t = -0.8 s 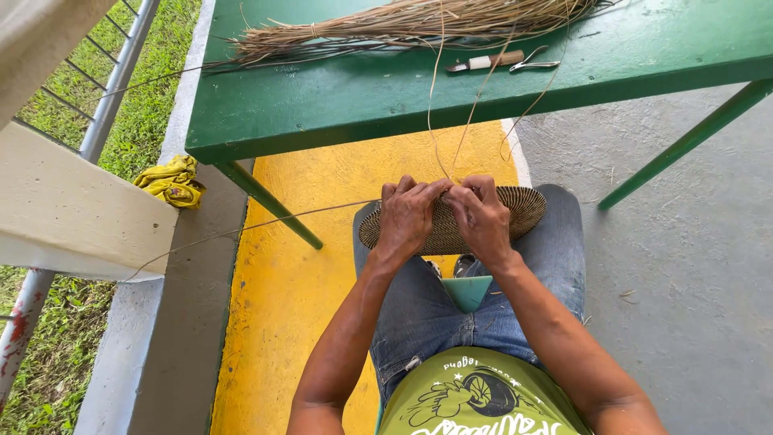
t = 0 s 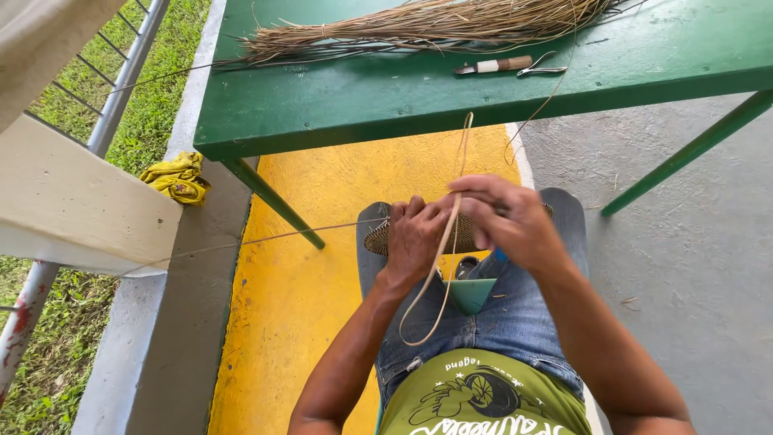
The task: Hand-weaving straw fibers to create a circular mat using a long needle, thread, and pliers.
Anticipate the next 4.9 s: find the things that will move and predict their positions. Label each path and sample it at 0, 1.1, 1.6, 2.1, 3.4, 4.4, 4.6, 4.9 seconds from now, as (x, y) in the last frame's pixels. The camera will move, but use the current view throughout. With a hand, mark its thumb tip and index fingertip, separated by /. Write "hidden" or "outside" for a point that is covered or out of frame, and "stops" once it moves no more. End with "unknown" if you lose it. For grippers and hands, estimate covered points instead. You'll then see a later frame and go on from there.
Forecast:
pale straw weaving strand: (437, 260) (476, 250) (486, 250) (460, 242) (432, 170) (457, 183) (459, 170) (459, 193)
left hand: (442, 219)/(456, 203) (442, 220)/(442, 210) (441, 220)/(442, 211) (440, 221)/(441, 212) (444, 217)/(448, 205) stops
right hand: (472, 199)/(460, 185) (451, 200)/(451, 197) (451, 200)/(452, 198) (452, 206)/(454, 205) (453, 192)/(453, 189) (453, 186)/(459, 184) (449, 189)/(458, 188) (453, 197)/(458, 195)

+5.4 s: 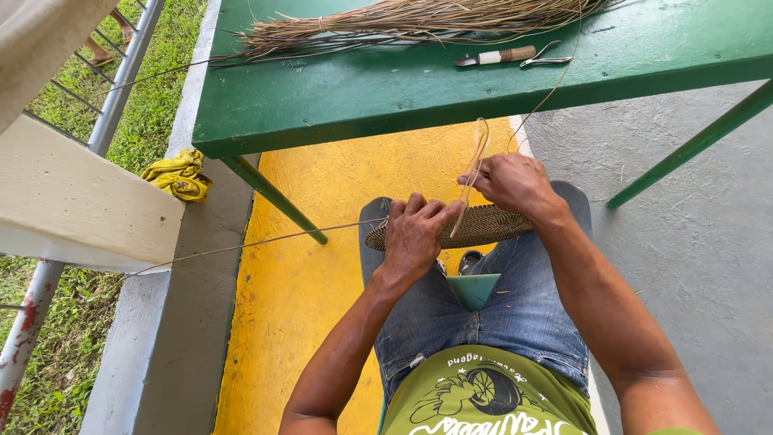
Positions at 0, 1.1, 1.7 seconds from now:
pale straw weaving strand: (471, 175) (472, 199) (457, 167)
left hand: (444, 224)/(462, 204) (449, 201)/(446, 196) (448, 211)/(446, 209)
right hand: (460, 176)/(480, 182) (480, 185)/(475, 175) (459, 198)/(463, 192)

